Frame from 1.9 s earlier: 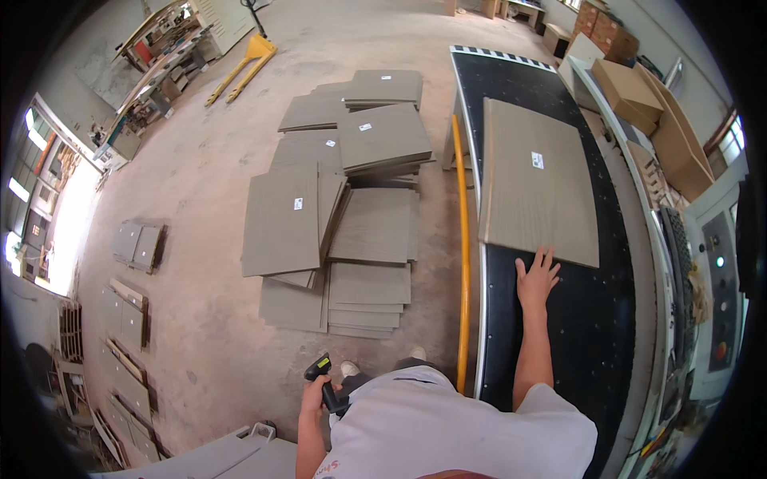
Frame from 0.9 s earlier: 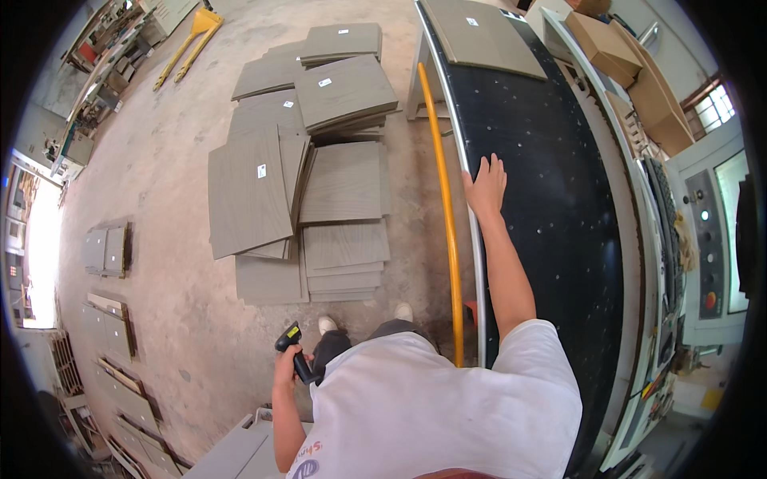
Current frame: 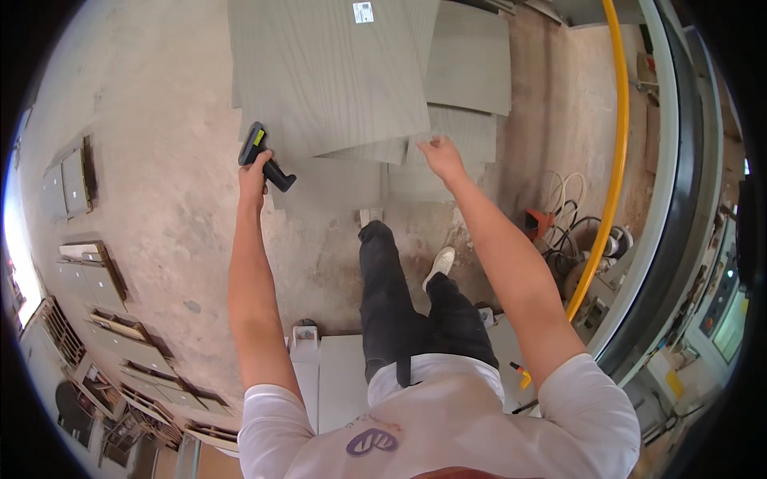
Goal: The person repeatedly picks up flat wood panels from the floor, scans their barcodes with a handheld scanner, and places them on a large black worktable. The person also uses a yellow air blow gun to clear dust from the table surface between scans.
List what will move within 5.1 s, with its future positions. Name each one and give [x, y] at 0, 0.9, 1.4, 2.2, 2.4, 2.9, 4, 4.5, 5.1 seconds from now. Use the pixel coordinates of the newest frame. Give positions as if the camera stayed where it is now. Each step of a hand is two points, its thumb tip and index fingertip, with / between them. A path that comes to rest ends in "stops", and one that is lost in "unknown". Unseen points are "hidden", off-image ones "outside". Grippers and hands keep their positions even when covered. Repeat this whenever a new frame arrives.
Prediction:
black handheld barcode scanner: [260, 153] [436, 288] [583, 330] [666, 293] [666, 290] [654, 243] [666, 203] [666, 192] [641, 155]
yellow air blow gun: [523, 375] [523, 375] [523, 375] [523, 375] [523, 375] [523, 375] [587, 388] [549, 422] hidden
gray-brown labeled wood panel: [333, 66] [620, 341] [615, 359] [632, 334] [635, 335] [655, 245] [665, 208] [667, 199] [657, 175]
left hand: [268, 152]/[270, 163] [440, 286]/[442, 293] [579, 340]/[572, 334] [661, 301]/[659, 290] [661, 298]/[659, 288] [655, 249]/[646, 243] [668, 209]/[660, 202] [667, 198]/[659, 192] [647, 164]/[632, 147]
right hand: [419, 141]/[434, 139] [566, 368]/[570, 343] [551, 380]/[550, 367] [563, 362]/[558, 356] [566, 363]/[562, 356] [518, 347]/[511, 351] [592, 392]/[584, 388] [554, 420]/[546, 415] [540, 419]/[536, 421]

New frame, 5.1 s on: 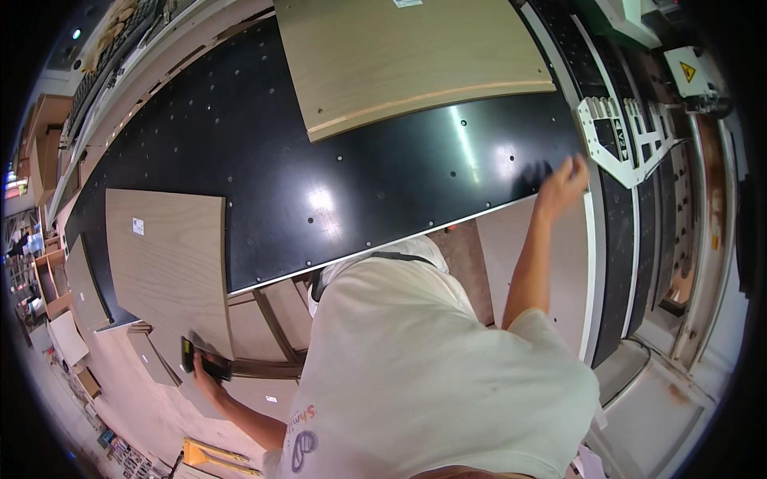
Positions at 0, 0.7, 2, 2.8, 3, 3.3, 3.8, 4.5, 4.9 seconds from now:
black handheld barcode scanner: [199, 357] [203, 327] [180, 297] [170, 295] [178, 316] [214, 345] [269, 338] [443, 445] [474, 446]
gray-brown labeled wood panel: [168, 269] [160, 233] [407, 66] [477, 32] [469, 28] [479, 27] [505, 26] [505, 26] hidden
grooved gray-brown wood panel: [410, 57] [357, 97] [178, 238] [168, 241] [169, 248] [172, 237] [192, 268] [369, 428] [404, 456]
left hand: [196, 352]/[201, 350] [194, 328]/[199, 319] [174, 290]/[174, 285] [166, 288]/[171, 286] [173, 309]/[179, 307] [212, 341]/[223, 340] [269, 338]/[277, 330] [448, 445]/[439, 440] [475, 447]/[470, 442]
right hand: [567, 159]/[574, 158] [295, 138]/[299, 101] [454, 103]/[463, 83] [442, 70]/[452, 56] [434, 68]/[445, 55] [446, 65]/[454, 54] [391, 125]/[393, 106] [390, 376]/[401, 362] [381, 438]/[378, 425]

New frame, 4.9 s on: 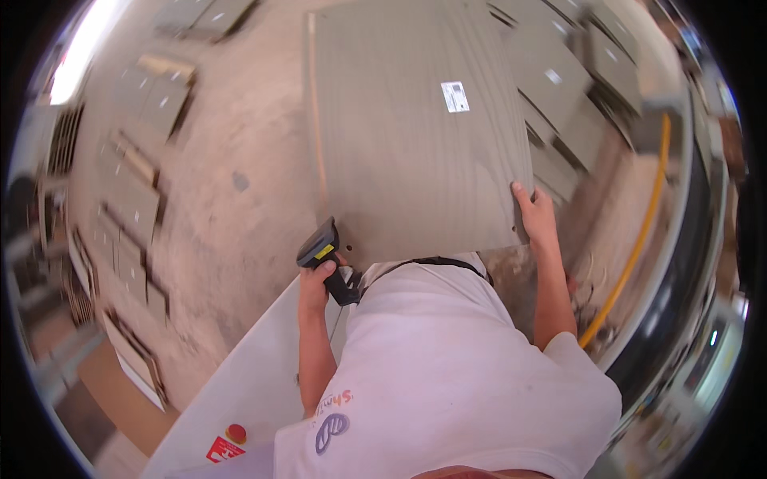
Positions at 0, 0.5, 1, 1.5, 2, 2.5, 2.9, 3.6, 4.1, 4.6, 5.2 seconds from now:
black handheld barcode scanner: [324, 254] [232, 306] [160, 301] [131, 309] [138, 337] [136, 354] [117, 340] [115, 340] [82, 332] [108, 366] [130, 391]
grooved gray-brown wood panel: [413, 134] [223, 227] [149, 247] [123, 280] [124, 307] [106, 279] [124, 270] [132, 277] [132, 277] [132, 277] hidden
left hand: [330, 263]/[331, 248] [227, 300]/[237, 296] [156, 298]/[163, 294] [127, 306]/[133, 302] [135, 335]/[139, 332] [134, 352]/[137, 351] [115, 337]/[117, 338] [112, 338]/[116, 339] [84, 340]/[83, 332] [110, 371]/[110, 369] [125, 388]/[131, 387]
right hand: [516, 184]/[518, 194] [262, 170]/[280, 161] [167, 184]/[172, 183] [131, 247]/[139, 249] [131, 299]/[136, 297] [111, 279]/[115, 277] [136, 282]/[139, 281] [116, 292]/[118, 291] [125, 327]/[128, 327] [115, 329]/[118, 329] [107, 300]/[110, 300]

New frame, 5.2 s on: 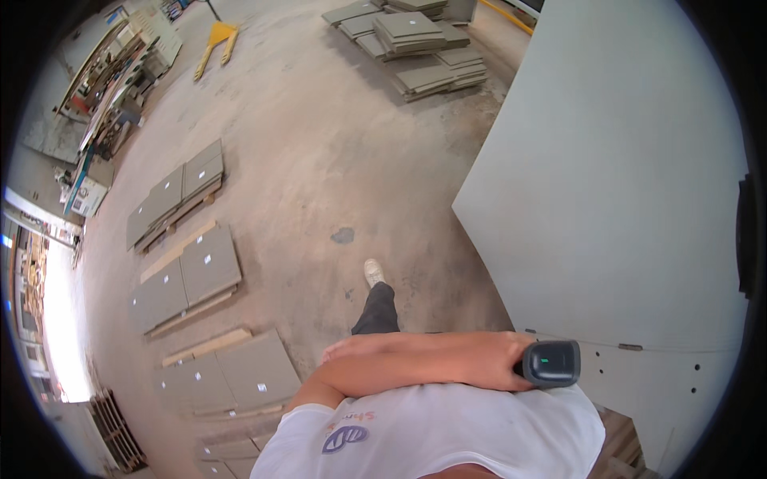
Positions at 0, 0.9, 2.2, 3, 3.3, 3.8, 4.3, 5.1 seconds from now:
black handheld barcode scanner: [549, 364] [419, 111] [384, 73] [384, 31] [405, 40] [443, 29] [495, 4] [533, 4]
small gray-brown labeled wood panel: [407, 25] [407, 25] [407, 25] [415, 33] [436, 41] [458, 30] [515, 23] [537, 27]
left hand: [537, 382]/[538, 364] [414, 119]/[410, 114] [392, 71]/[384, 76] [391, 31]/[385, 35] [408, 39]/[407, 44] [446, 29]/[447, 33] [495, 4]/[491, 5] [534, 6]/[531, 7]
right hand: [337, 348]/[340, 354] [437, 156]/[437, 161] [449, 50]/[454, 55] [442, 43]/[445, 52] [473, 46]/[472, 53] [468, 29]/[468, 32] [537, 27]/[535, 34] [553, 32]/[550, 33]

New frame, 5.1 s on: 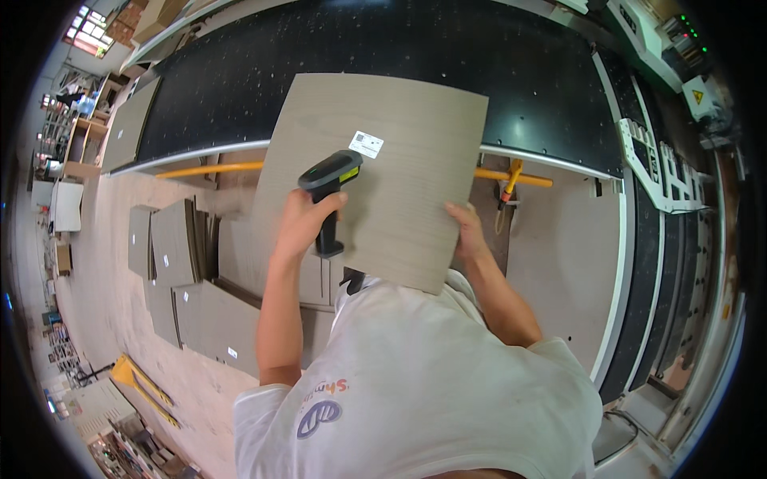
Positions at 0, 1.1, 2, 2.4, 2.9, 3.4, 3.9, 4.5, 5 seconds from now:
black handheld barcode scanner: [328, 183] [318, 109] [393, 86] [373, 69] [320, 53] [312, 48] [374, 44] [361, 39] [333, 38]
yellow air blow gun: [513, 176] [554, 196] [487, 193] [444, 155] [569, 156] [564, 139] [560, 134] [525, 111] [580, 191]
small gray-brown labeled wood panel: [374, 174] [321, 131] [321, 126] [314, 124] [282, 99] [280, 99] [277, 91] [270, 96] [257, 102]
left hand: [343, 198]/[338, 202] [326, 105]/[326, 114] [402, 85]/[400, 98] [377, 72]/[374, 83] [325, 48]/[325, 60] [319, 42]/[321, 53] [380, 44]/[378, 49] [365, 38]/[364, 44] [339, 35]/[338, 41]
right hand: [448, 205]/[433, 196] [540, 197]/[535, 198] [500, 206]/[486, 210] [455, 167]/[450, 179] [559, 147]/[547, 161] [556, 125]/[553, 146] [552, 123]/[548, 143] [520, 112]/[507, 129] [575, 183]/[556, 189]

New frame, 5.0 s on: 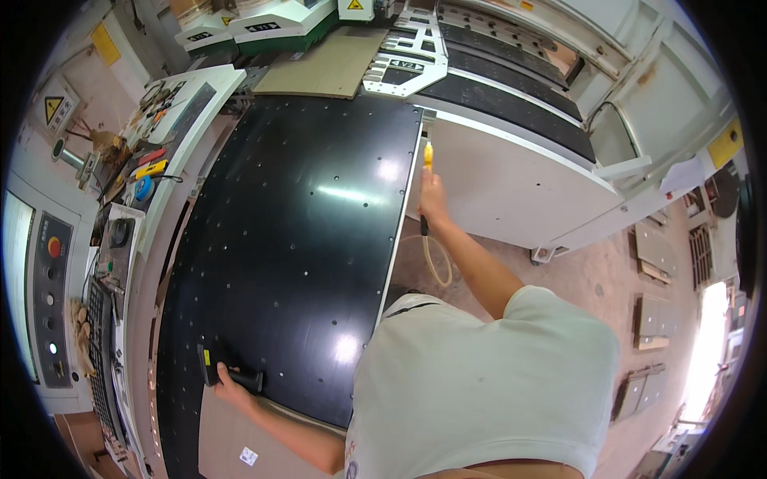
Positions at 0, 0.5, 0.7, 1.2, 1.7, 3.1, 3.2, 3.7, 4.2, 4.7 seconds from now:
black handheld barcode scanner: [218, 368] [223, 378] [225, 380] [234, 380] [224, 393] [216, 412] [217, 404] [221, 397] stops
yellow air blow gun: [428, 160] [466, 146] [402, 144] [390, 153] [358, 277] [373, 148] [381, 137] [377, 146] [373, 152] [385, 148]
small gray-brown labeled wood panel: [258, 445] [262, 448] [261, 453] [262, 456] [270, 465] [270, 463] [265, 460] [263, 457] stops
left hand: [217, 362]/[220, 362] [222, 373]/[229, 375] [224, 375]/[232, 377] [236, 376]/[240, 376] [220, 387]/[228, 384] [212, 410]/[219, 403] [214, 403]/[219, 398] [218, 392]/[225, 392] stops
right hand: [426, 168]/[423, 186] [466, 143]/[452, 157] [407, 148]/[401, 165] [393, 155]/[389, 174] [363, 267]/[381, 279] [370, 147]/[372, 165] [374, 144]/[380, 162] [368, 160]/[380, 164] [367, 164]/[379, 167] [379, 157]/[390, 163]

